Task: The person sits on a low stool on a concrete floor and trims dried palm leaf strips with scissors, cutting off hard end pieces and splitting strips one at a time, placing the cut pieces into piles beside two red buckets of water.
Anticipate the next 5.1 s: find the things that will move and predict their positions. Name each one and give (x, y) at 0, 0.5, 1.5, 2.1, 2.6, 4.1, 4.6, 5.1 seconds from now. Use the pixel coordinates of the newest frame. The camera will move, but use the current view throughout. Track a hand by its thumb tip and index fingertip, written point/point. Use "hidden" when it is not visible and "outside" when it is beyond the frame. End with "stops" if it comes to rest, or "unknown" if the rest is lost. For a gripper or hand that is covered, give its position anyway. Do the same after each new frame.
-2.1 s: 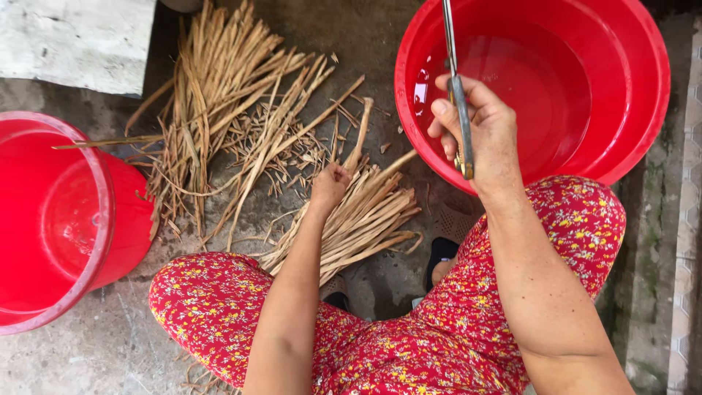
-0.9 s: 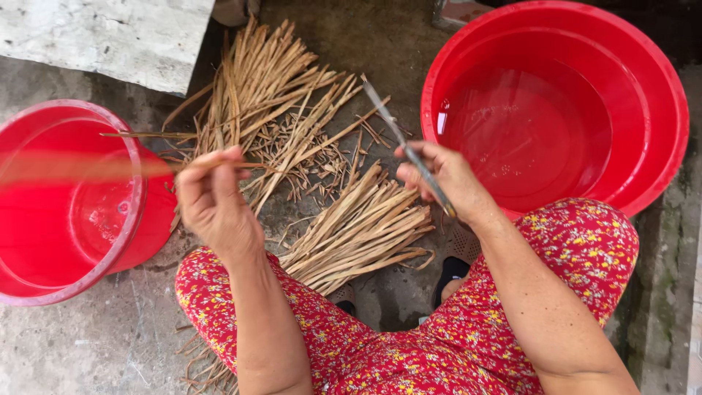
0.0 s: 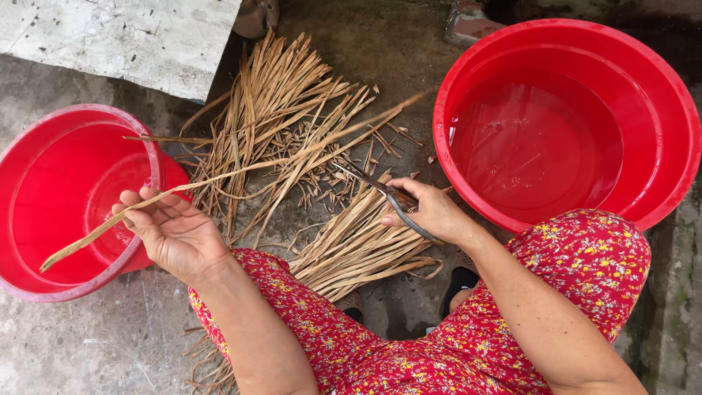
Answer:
metal scissors: (386, 191) (410, 160) (452, 139) (466, 151) (467, 142) (400, 167) (397, 167) (398, 162)
left hand: (127, 219)/(119, 201) (134, 212)/(125, 197) (317, 142)/(293, 115) (376, 218)/(379, 202) (376, 193)/(376, 191) (378, 157)/(371, 149) stops
right hand: (387, 221)/(388, 189) (408, 178)/(398, 168) (449, 155)/(434, 155) (459, 167)/(449, 163) (457, 158)/(449, 154) (383, 206)/(404, 156) (383, 206)/(399, 165) (382, 200)/(394, 165)

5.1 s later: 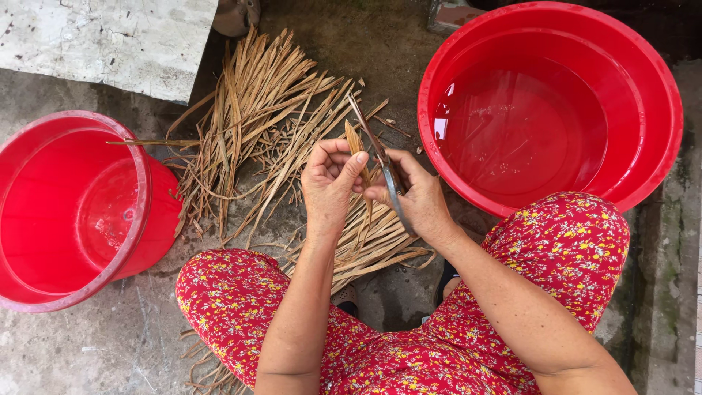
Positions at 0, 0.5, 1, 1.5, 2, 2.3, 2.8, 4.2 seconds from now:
metal scissors: (382, 156) (536, 84) (584, 79) (607, 69) (531, 103) (455, 122) (421, 133) (381, 185)
wide dried palm strips: (360, 159) (442, 145) (487, 150) (495, 148) (487, 148) (430, 149) (404, 154) (263, 136)
left hand: (363, 156)/(351, 147) (401, 182)/(433, 187) (346, 169)/(359, 172) (338, 192)/(343, 196) (352, 189)/(331, 180) (437, 220)/(416, 178) (413, 211)/(413, 184) (284, 146)/(296, 134)
right hand: (368, 196)/(379, 159) (490, 114)/(502, 89) (548, 118)/(555, 93) (563, 113)/(576, 84) (493, 134)/(512, 103) (434, 154)/(448, 118) (408, 166)/(426, 128) (366, 207)/(370, 166)

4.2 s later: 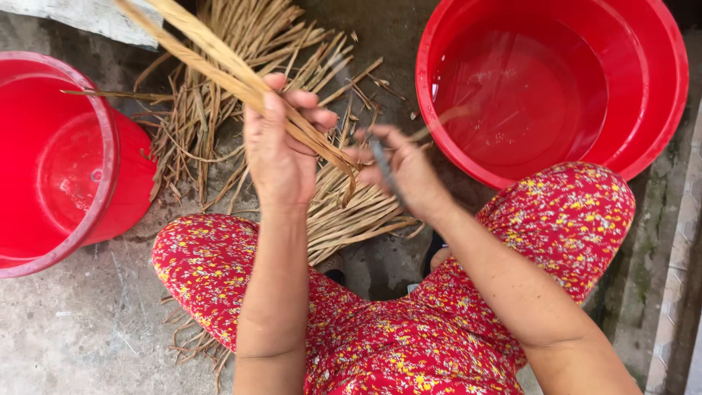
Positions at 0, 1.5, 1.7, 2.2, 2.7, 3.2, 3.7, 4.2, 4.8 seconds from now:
metal scissors: (376, 151) (370, 147) (371, 146) (354, 154) (361, 150) (373, 130) (474, 83) (473, 98) (460, 109)
wide dried palm strips: (247, 90) (297, 109) (229, 93) (226, 102) (271, 94) (320, 97) (76, 89) (298, 84) hidden
left hand: (271, 102)/(284, 90) (297, 147)/(300, 150) (248, 126)/(254, 128) (256, 122)/(266, 127) (293, 124)/(301, 142) (318, 141)/(321, 140) (116, 108)/(86, 87) (324, 130)/(298, 106) (409, 192)/(399, 171)
right hand: (359, 175)/(364, 130) (374, 171)/(375, 145) (380, 172)/(383, 147) (354, 181)/(356, 149) (357, 175)/(354, 155) (368, 154)/(365, 140) (470, 106)/(447, 100) (470, 118)/(450, 112) (451, 127)/(439, 119)

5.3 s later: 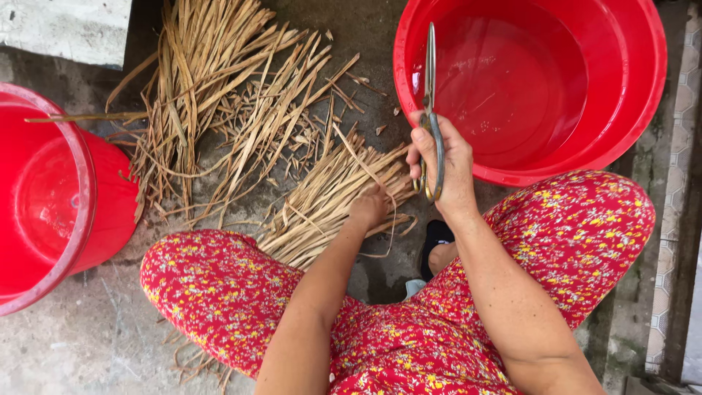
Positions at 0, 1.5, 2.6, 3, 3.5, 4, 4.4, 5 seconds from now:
metal scissors: (428, 113) (363, 158) (353, 167) (360, 154) (320, 224) (380, 136) (399, 126) (446, 106)
thin curved palm strip: (394, 205) (335, 241) (277, 206) (224, 245) (301, 139) (312, 149) (265, 211) (62, 244)
left hand: (395, 200)/(390, 177) (324, 149)/(324, 142) (229, 169)/(232, 164) (146, 187)/(150, 172) (316, 154)/(314, 136) (306, 174)/(306, 153) (282, 166)/(277, 155) outside
right hand: (417, 130)/(412, 120) (362, 206)/(366, 146) (360, 195)/(360, 162) (360, 182)/(365, 147) (343, 238)/(326, 202) (374, 158)/(370, 139) (389, 139)/(385, 138) (440, 132)/(427, 116)

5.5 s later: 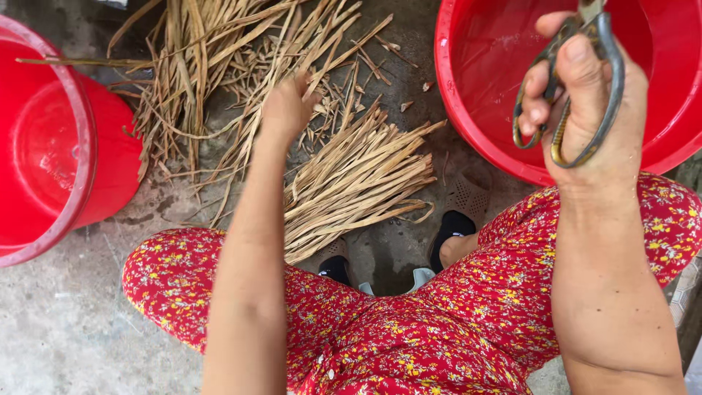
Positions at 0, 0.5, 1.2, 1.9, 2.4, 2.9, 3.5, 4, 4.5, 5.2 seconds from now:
metal scissors: (590, 16) (547, 73) (477, 45) (405, 78) (402, 93) (406, 89) (478, 51) (406, 103) (422, 118) (427, 91)
small bunch of dried palm strips: hidden hidden (351, 119) (380, 102) (356, 82) (360, 91) (404, 123) (385, 138) (349, 138) (350, 126)
left hand: (319, 94)/(306, 72) (330, 158)/(323, 161) (339, 139)/(338, 138) (365, 140)/(368, 137) (353, 127)/(359, 121) (367, 137)/(367, 132) (397, 163)/(400, 153) (388, 149)/(386, 112) (346, 142)/(346, 123) (352, 141)/(359, 138)
right hand: (578, 47)/(552, 41) (528, 104)/(516, 84) (452, 78)/(451, 60) (388, 119)/(404, 71) (386, 136)/(396, 88) (389, 133)/(397, 88) (426, 92)/(446, 58) (386, 136)/(398, 89) (411, 167)/(420, 99) (400, 135)/(412, 89)

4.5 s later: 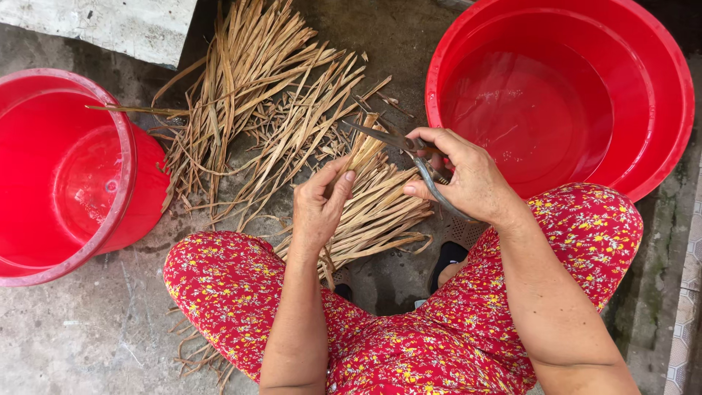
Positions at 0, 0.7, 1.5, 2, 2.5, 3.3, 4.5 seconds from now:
metal scissors: (415, 151) (419, 131) (504, 89) (532, 89) (488, 94) (370, 185) (407, 145)
small bunch of dried palm strips: (353, 170) (354, 161) (382, 166) (356, 171) (341, 204) (307, 175) (331, 193)
left hand: (350, 173)/(351, 157) (356, 173)/(362, 171) (298, 158)/(320, 149) (211, 175)/(224, 159) (217, 165)/(238, 153) (309, 167)/(337, 173) (346, 192)/(360, 204)
right hand: (406, 192)/(413, 136) (397, 166)/(407, 130) (452, 134)/(470, 100) (487, 122)/(508, 95) (470, 132)/(499, 96) (379, 219)/(375, 181) (395, 173)/(396, 144)

